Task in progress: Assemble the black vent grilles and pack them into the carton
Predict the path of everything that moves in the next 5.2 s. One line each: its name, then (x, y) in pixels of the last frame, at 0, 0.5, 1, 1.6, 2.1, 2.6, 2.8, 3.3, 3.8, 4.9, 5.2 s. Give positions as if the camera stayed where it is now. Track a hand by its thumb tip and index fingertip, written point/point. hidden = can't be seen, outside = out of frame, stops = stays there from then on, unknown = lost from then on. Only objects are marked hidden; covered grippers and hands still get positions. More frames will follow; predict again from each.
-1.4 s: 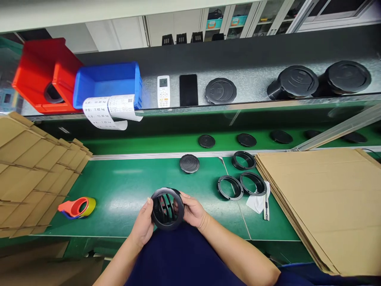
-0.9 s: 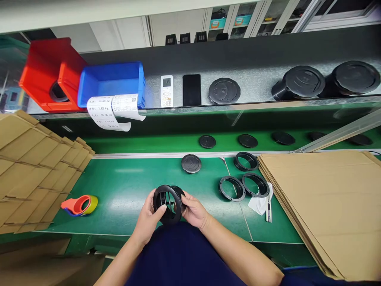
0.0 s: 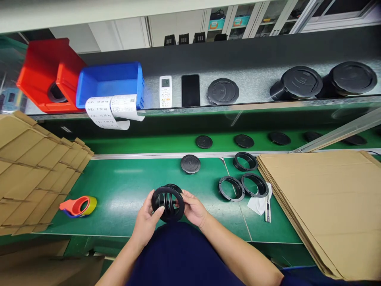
black round vent grille: (168, 204) (168, 204) (171, 202) (162, 206) (170, 196) (168, 204) (173, 202) (168, 205) stops
left hand: (162, 205)/(154, 190) (163, 207)/(153, 191) (167, 217)/(154, 192) (159, 207)/(151, 190) unknown
right hand: (180, 194)/(180, 196) (180, 193)/(178, 193) (181, 192)/(178, 192) (176, 196)/(174, 194) (181, 193)/(179, 190) (181, 194)/(178, 191) (184, 191)/(180, 190) (179, 194)/(175, 190) stops

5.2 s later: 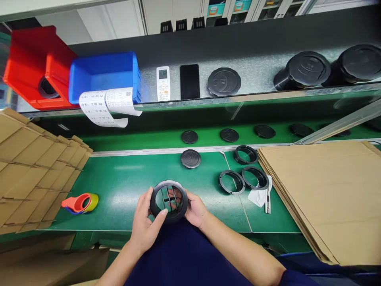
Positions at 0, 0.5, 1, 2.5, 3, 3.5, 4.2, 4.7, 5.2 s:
black round vent grille: (169, 202) (148, 214) (78, 283) hidden hidden hidden hidden hidden hidden
black round vent grille: (191, 159) (191, 159) (191, 159) (191, 159) (186, 161) (153, 191) (128, 196) (128, 196) (130, 199)
left hand: (162, 210)/(152, 188) (156, 218)/(131, 204) outside/(64, 265) unknown
right hand: (180, 189)/(175, 187) (157, 198)/(152, 194) (72, 271)/(77, 265) (187, 176)/(188, 179) (191, 163)/(194, 167) (162, 192)/(169, 200) (137, 193)/(144, 202) (140, 194)/(147, 201) (141, 195)/(150, 201)

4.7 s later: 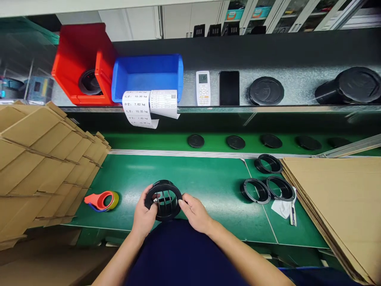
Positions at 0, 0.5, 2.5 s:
black round vent grille: (163, 200) (165, 204) (150, 178)
black round vent grille: (195, 141) (195, 141) (206, 168)
left hand: (156, 201)/(153, 186) (159, 206)/(158, 192) (162, 181)/(147, 172)
right hand: (180, 200)/(186, 208) (180, 201)/(188, 208) (211, 168)/(214, 169)

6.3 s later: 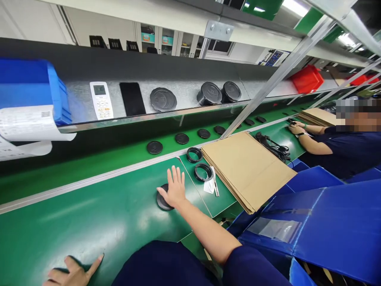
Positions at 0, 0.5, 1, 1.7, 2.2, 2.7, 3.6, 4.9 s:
black round vent grille: (166, 197) (140, 214) stops
black round vent grille: (155, 148) (155, 148) (155, 148) (145, 147) (137, 154) (145, 185) stops
black round vent grille: (182, 138) (182, 138) (182, 138) (182, 138) (182, 138) (182, 138) (175, 141) (169, 181)
black plastic ring: (203, 172) (203, 172) (195, 174) (170, 179) (170, 179) (170, 179) (170, 179) hidden
black plastic ring: (194, 155) (194, 155) (176, 165) (150, 186) (150, 186) hidden hidden hidden
right hand: (157, 192)/(166, 173) (160, 173)/(164, 163) (173, 177)/(176, 169) (144, 155)/(150, 142) (137, 165)/(139, 148) (140, 199)/(142, 178) (159, 146)/(166, 138) (162, 188)/(166, 168)

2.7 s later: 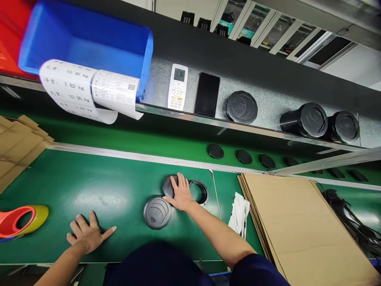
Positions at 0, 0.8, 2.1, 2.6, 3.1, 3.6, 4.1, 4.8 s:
black round vent grille: (157, 212) (157, 212) (157, 212) (157, 212) (157, 212) (155, 211) (89, 262) outside
black round vent grille: (215, 151) (213, 152) (193, 192) (191, 192) (193, 194) (196, 190) stops
right hand: (163, 198)/(171, 177) (198, 151)/(208, 146) (188, 200)/(198, 179) (187, 187)/(195, 178) (199, 188)/(206, 177) (151, 228)/(148, 208) outside/(87, 270) outside

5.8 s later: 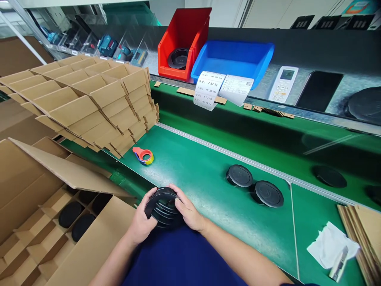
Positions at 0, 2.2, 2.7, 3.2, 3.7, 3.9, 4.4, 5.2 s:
black round vent grille: (164, 207) hidden hidden (48, 263) stops
black round vent grille: (240, 176) (240, 176) (222, 176) (205, 177) (164, 189) (164, 192) (160, 197) (159, 202)
right hand: (176, 199)/(169, 185) (179, 194)/(183, 193) unknown

